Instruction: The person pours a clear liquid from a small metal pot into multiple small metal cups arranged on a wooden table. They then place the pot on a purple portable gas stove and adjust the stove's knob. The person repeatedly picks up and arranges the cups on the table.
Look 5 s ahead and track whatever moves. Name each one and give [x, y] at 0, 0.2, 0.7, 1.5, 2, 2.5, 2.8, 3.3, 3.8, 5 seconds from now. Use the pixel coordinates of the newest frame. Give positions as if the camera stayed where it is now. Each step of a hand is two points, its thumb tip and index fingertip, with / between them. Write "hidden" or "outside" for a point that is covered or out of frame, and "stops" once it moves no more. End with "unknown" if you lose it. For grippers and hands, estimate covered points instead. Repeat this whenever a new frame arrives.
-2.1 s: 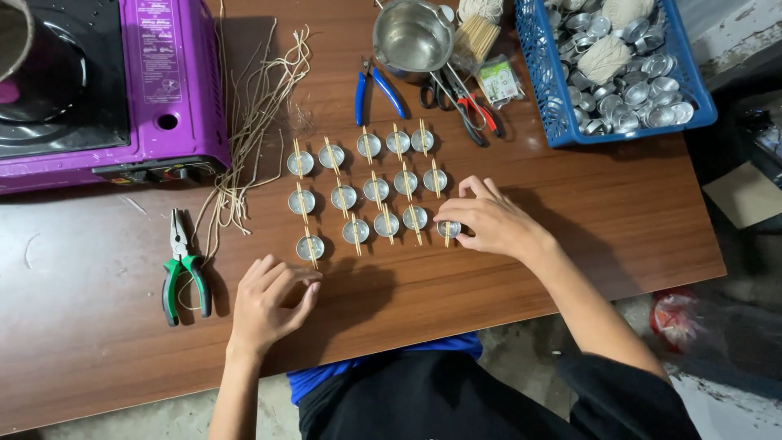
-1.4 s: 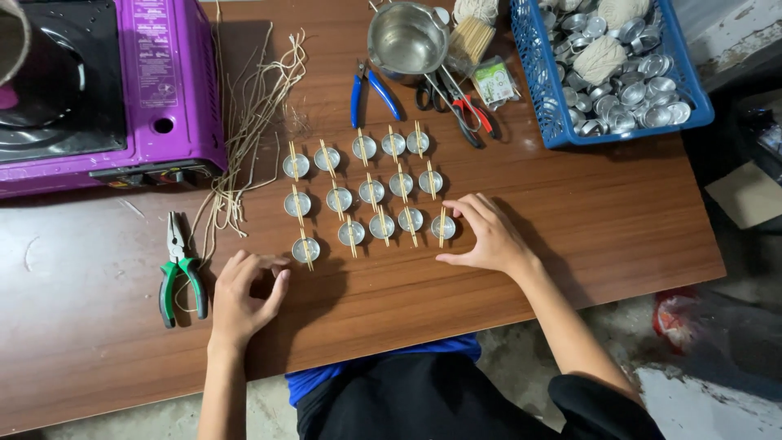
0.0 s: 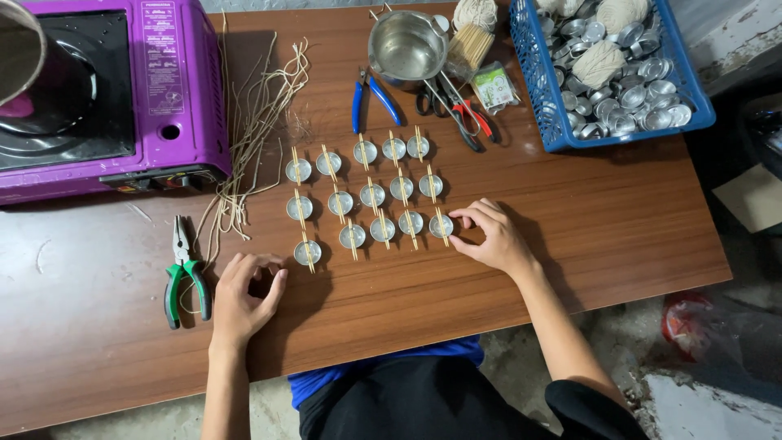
small steel pouring pot with wire handle: [407, 48] [407, 48] [407, 48] [401, 44] [436, 39] [491, 147] [494, 186] [492, 193] [488, 192] [483, 195]
left hand: [284, 270]/[280, 264] [285, 271]/[281, 265] [264, 249]/[261, 248] [264, 184]/[270, 201] [274, 186]/[273, 191] [276, 187]/[274, 189] stops
right hand: [451, 238]/[452, 218] [451, 238]/[453, 217] [479, 193]/[481, 181] [429, 84]/[437, 96] [462, 93]/[477, 103] [526, 218]/[528, 219] [524, 249]/[526, 252] [517, 254]/[520, 259] [513, 256]/[515, 261] [507, 260]/[509, 267]

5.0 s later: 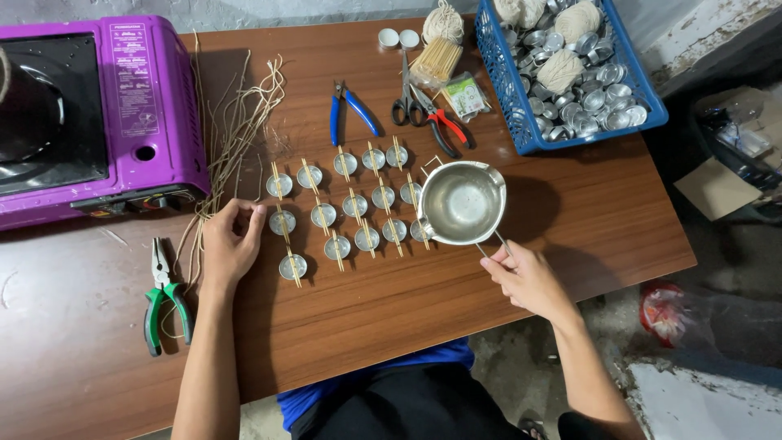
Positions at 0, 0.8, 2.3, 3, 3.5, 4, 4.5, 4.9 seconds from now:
small steel pouring pot with wire handle: [462, 203] [462, 202] [463, 175] [383, 72] [374, 69] stops
right hand: [489, 264]/[492, 270] [488, 263]/[492, 269] [486, 231]/[494, 244] [409, 126]/[420, 131] [396, 124]/[406, 131] [393, 127]/[409, 123] [451, 148]/[455, 138] [423, 133]/[434, 124]

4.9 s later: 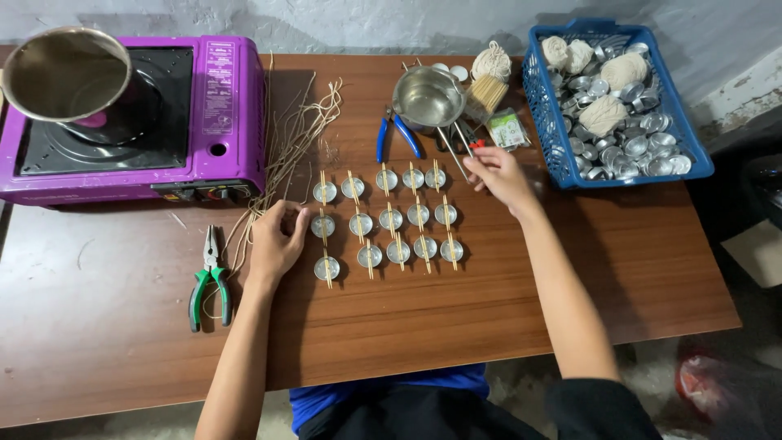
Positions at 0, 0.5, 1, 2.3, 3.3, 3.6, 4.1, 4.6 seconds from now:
small steel pouring pot with wire handle: [429, 99] [425, 91] [294, 41] outside [51, 70] stops
left hand: [307, 212]/[304, 212] [350, 173]/[347, 172] [329, 98]/[338, 119] [65, 92]/[111, 106] [107, 120]/[136, 113] [108, 124]/[138, 115] [109, 124]/[150, 132] [100, 127]/[134, 136]
right hand: [465, 159]/[476, 153] [440, 139]/[447, 144] [337, 100]/[343, 111] [72, 78]/[84, 110] [118, 115]/[120, 133] [114, 116]/[119, 135] [109, 119]/[111, 134] [114, 100]/[151, 119]

